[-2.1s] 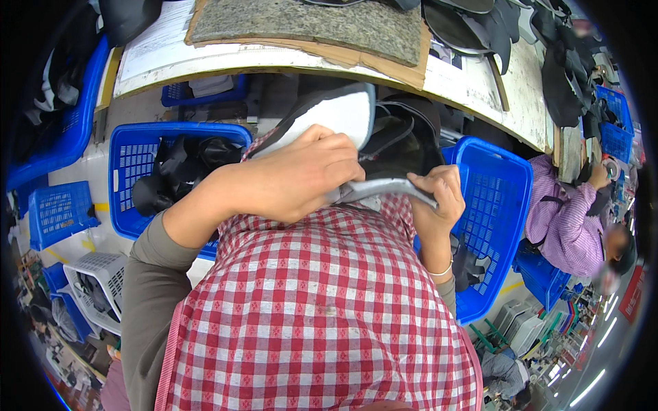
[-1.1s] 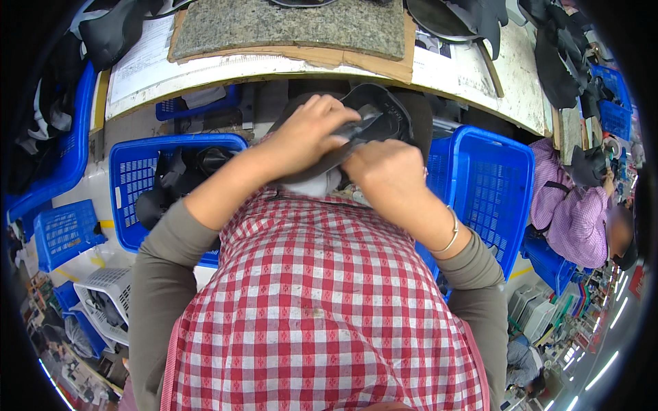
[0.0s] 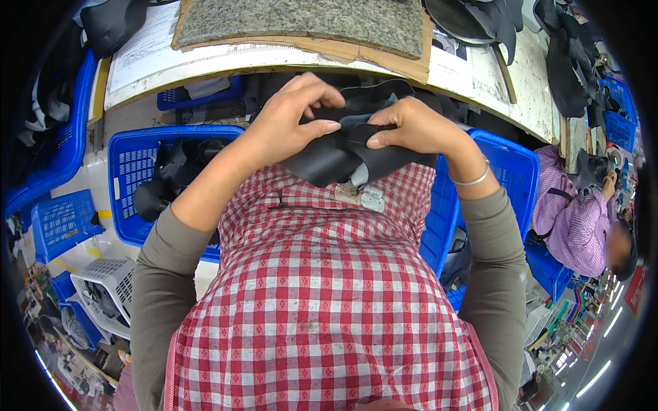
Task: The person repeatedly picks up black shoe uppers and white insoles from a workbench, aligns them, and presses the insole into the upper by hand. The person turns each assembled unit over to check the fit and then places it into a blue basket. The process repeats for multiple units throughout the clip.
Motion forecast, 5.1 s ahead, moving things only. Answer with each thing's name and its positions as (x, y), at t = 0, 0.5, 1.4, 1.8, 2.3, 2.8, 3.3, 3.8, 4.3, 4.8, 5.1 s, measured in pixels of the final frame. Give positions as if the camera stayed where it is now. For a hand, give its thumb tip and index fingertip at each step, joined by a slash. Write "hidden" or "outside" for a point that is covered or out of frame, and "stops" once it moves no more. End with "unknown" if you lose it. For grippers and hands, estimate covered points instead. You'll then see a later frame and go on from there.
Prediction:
black shoe upper with white lining: (344, 139) (333, 163) (345, 158) (347, 158) (348, 155) (353, 148) (350, 152) (355, 148) stops
left hand: (337, 142)/(346, 127) (351, 148)/(350, 146) (344, 142)/(350, 136) (344, 142)/(351, 137) (343, 144)/(349, 137) (336, 144)/(337, 140) (360, 158)/(365, 147) (362, 156)/(363, 146) (367, 154)/(377, 127) (363, 158)/(377, 135) (363, 153)/(372, 134)
right hand: (374, 147)/(368, 130) (367, 169)/(368, 162) (367, 155)/(378, 139) (364, 152)/(375, 134) (364, 150)/(375, 132) (382, 141)/(396, 122) (378, 148)/(389, 125) (379, 145)/(385, 124) (393, 138)/(407, 124) (392, 140)/(402, 121) (391, 143)/(401, 142)

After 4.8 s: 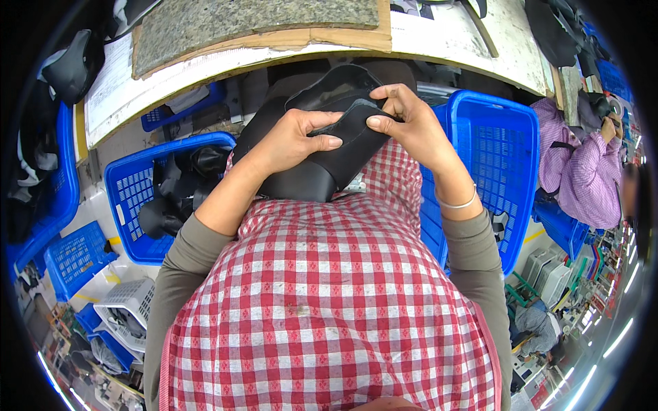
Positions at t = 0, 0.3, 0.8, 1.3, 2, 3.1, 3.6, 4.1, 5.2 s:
black shoe upper with white lining: (324, 136) (325, 134) (325, 132) (324, 130) (309, 133) (237, 67) (129, 85) hidden hidden
left hand: (340, 145)/(351, 119) (338, 140)/(346, 118) (347, 128)/(347, 113) (308, 138)/(309, 132) (338, 103)/(339, 109) (233, 137)/(220, 113) (119, 173)/(111, 159) unknown
right hand: (366, 121)/(374, 99) (365, 125)/(376, 121) (354, 130)/(359, 117) (361, 127)/(370, 110) (334, 135)/(355, 104) (346, 124)/(360, 101) (251, 193)/(231, 190) (295, 147)/(281, 146) outside

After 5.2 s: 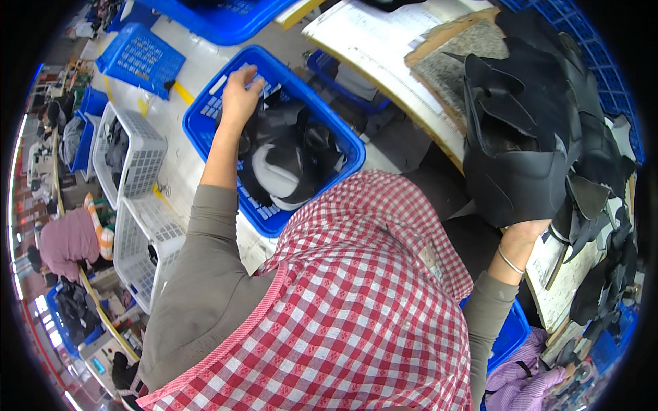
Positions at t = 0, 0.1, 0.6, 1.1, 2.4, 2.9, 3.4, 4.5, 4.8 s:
black shoe upper with white lining: (517, 139) (515, 142) (374, 153) (361, 148) (556, 182) (506, 124) (501, 146) (500, 136) (505, 150)
black shoe upper with white lining: (283, 164) (276, 171) (283, 170) (282, 157) outside stops
left hand: (267, 84)/(261, 70) (275, 130)/(269, 111) (279, 178)/(266, 173) (266, 152)/(268, 154) (520, 28)/(519, 29) (500, 171)/(516, 148) (506, 216)/(525, 199) (521, 206)/(537, 213) (522, 212)/(536, 221)
right hand: (557, 190)/(540, 165) (567, 204)/(548, 168) (394, 224)/(401, 193) (385, 208)/(382, 198) (574, 306)/(593, 294) (498, 212)/(489, 205) (541, 234)/(548, 231) (530, 242)/(524, 237) (565, 263)/(570, 250)

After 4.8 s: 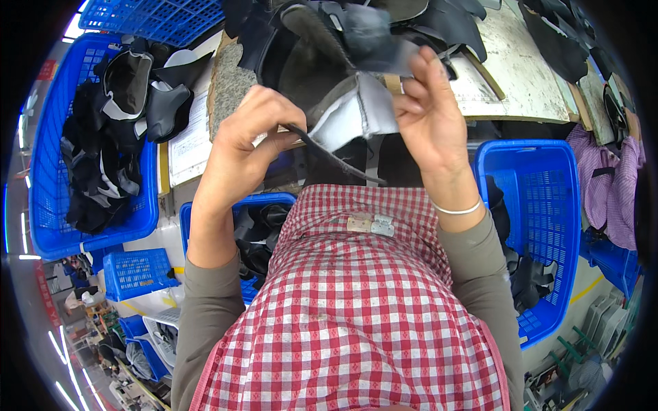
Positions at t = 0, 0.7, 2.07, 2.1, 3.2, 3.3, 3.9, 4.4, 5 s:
black shoe upper with white lining: (329, 87) (327, 75) (317, 63) (322, 61) (320, 64) (327, 68) (364, 66) (377, 63) (359, 98)
left hand: (289, 140)/(296, 128) (299, 109)/(305, 93) (266, 63)/(228, 44) (296, 86)/(265, 63) (330, 84)/(337, 79) (345, 123)/(347, 116) (325, 100)/(350, 74) (331, 116)/(353, 99) (320, 151)/(343, 128)
right hand: (424, 74)/(408, 62) (371, 110)/(346, 93) (338, 47)/(338, 41) (336, 42)/(336, 37) (351, 62)/(345, 64) (359, 55)/(357, 57) (375, 76)/(379, 74) (395, 106)/(388, 82) (377, 130)/(377, 123)

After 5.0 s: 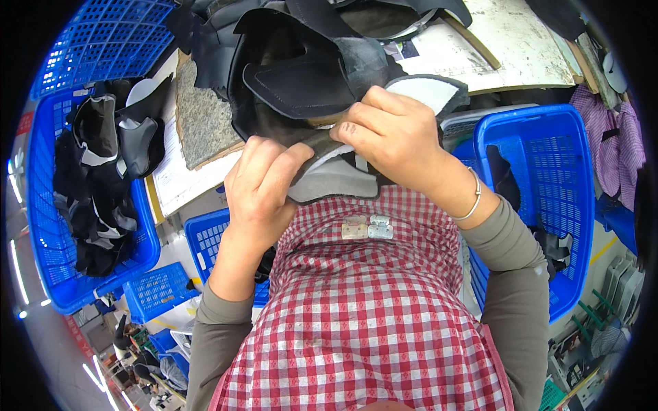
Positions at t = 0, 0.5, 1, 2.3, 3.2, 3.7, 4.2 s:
black shoe upper with white lining: (319, 103) (308, 116) (305, 93) (334, 118) (333, 198) (331, 187) (335, 173)
left hand: (287, 175)/(304, 147) (293, 193)/(295, 163) (282, 173)/(285, 146) (311, 116)/(347, 110) (315, 193)/(319, 165) (324, 222)/(323, 201) (328, 224)/(337, 205)
right hand: (348, 137)/(345, 130) (350, 160)/(341, 151) (359, 163)/(346, 151) (336, 72)/(335, 67) (359, 233)/(364, 232) (365, 227)/(357, 221) (358, 223)/(356, 219)

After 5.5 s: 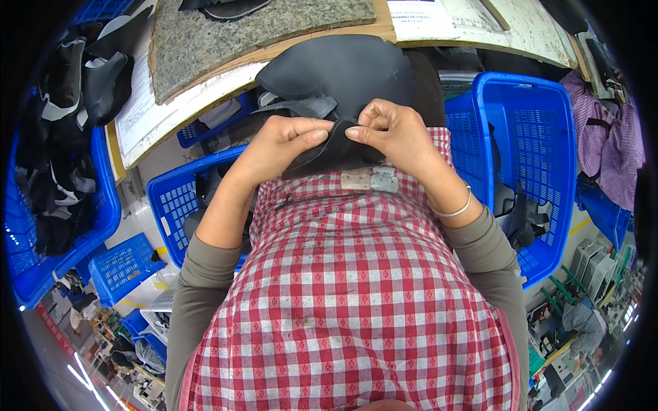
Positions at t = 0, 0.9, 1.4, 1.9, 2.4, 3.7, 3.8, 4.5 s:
black shoe upper with white lining: (334, 103) (378, 145) (369, 134) (373, 128) (381, 124) (378, 131) (378, 133) (391, 147)
left hand: (324, 141)/(331, 131) (349, 121)/(359, 117) (347, 102)/(360, 104) (355, 108)/(368, 110) (364, 130)/(357, 90) (346, 130)/(343, 116) (347, 132)/(344, 114) (370, 144)/(347, 129)
right hand: (347, 135)/(363, 130) (413, 183)/(418, 167) (379, 142)/(378, 131) (373, 147)/(377, 138) (366, 138)/(378, 116) (376, 145)/(390, 129) (376, 143)/(388, 123) (352, 90)/(340, 117)

